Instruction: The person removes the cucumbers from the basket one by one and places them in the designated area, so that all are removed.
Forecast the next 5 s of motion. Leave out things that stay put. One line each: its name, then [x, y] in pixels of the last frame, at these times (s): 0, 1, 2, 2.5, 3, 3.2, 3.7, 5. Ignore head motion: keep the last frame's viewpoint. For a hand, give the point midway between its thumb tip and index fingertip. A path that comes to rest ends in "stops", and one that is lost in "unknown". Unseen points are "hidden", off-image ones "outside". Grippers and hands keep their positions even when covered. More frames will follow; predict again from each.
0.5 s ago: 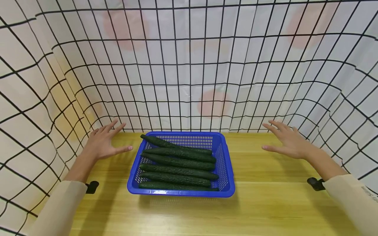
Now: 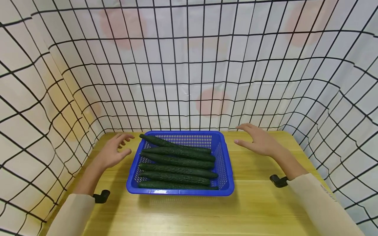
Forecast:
dark green cucumber: [174, 146] [174, 146] [174, 146] [174, 146] [174, 147] [174, 146] [174, 145] [178, 124]
left hand: [136, 143] [146, 150] stops
right hand: [238, 134] [190, 130] [174, 141] [174, 144] [174, 145] [173, 145] [172, 144] [176, 124]

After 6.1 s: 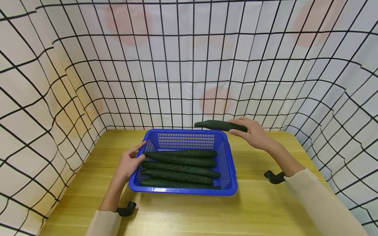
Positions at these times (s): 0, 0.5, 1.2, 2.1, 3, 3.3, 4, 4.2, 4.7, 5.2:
dark green cucumber: [238, 128] [265, 135] [270, 147] [268, 151] stops
right hand: [232, 126] [259, 133] [262, 144] [256, 147] [238, 133] [226, 130] [195, 131] [189, 132] [181, 143] [181, 149]

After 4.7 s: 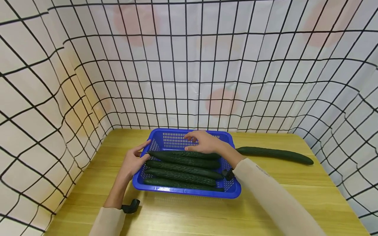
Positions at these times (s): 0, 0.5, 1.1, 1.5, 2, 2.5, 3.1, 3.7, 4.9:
dark green cucumber: [187, 154] [187, 154] [187, 153] [188, 150] [186, 143] [193, 131] [223, 134] [256, 137] [276, 159]
right hand: [187, 143] [186, 150] [188, 152] [187, 150] [189, 142] [198, 132] [225, 134] [258, 136] [272, 158]

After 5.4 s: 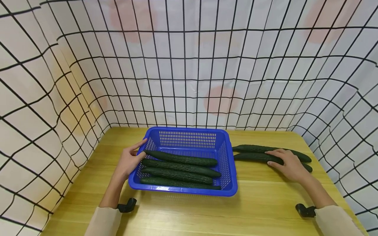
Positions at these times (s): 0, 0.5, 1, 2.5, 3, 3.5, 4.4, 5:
dark green cucumber: [181, 159] [181, 159] [181, 159] [181, 159] [181, 159] [182, 159] [182, 151] [190, 133]
right hand: [269, 157] [269, 153] [253, 141] [184, 137] [181, 145] [180, 154] [180, 150] [191, 133]

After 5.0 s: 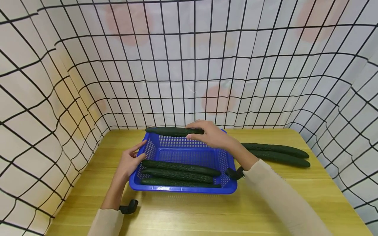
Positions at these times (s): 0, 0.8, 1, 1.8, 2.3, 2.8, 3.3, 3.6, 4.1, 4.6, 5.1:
dark green cucumber: [188, 132] [233, 137] [245, 138] [279, 156] [279, 163] [275, 165] stops
right hand: [189, 132] [233, 136] [244, 137] [277, 155] [274, 162] [271, 164] [271, 163] [266, 154] [244, 144] [218, 147] [197, 155]

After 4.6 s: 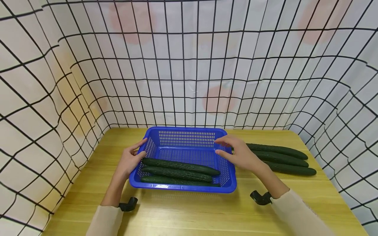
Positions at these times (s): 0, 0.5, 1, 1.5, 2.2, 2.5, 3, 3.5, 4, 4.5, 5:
dark green cucumber: [181, 165] [181, 165] [181, 165] [181, 165] [182, 163] [182, 159] [184, 156] [186, 153] [209, 148] [239, 147] [264, 152]
right hand: [218, 147] [198, 154] [186, 160] [187, 165] [187, 165] [187, 161] [186, 157] [188, 153] [209, 148] [242, 146] [266, 152]

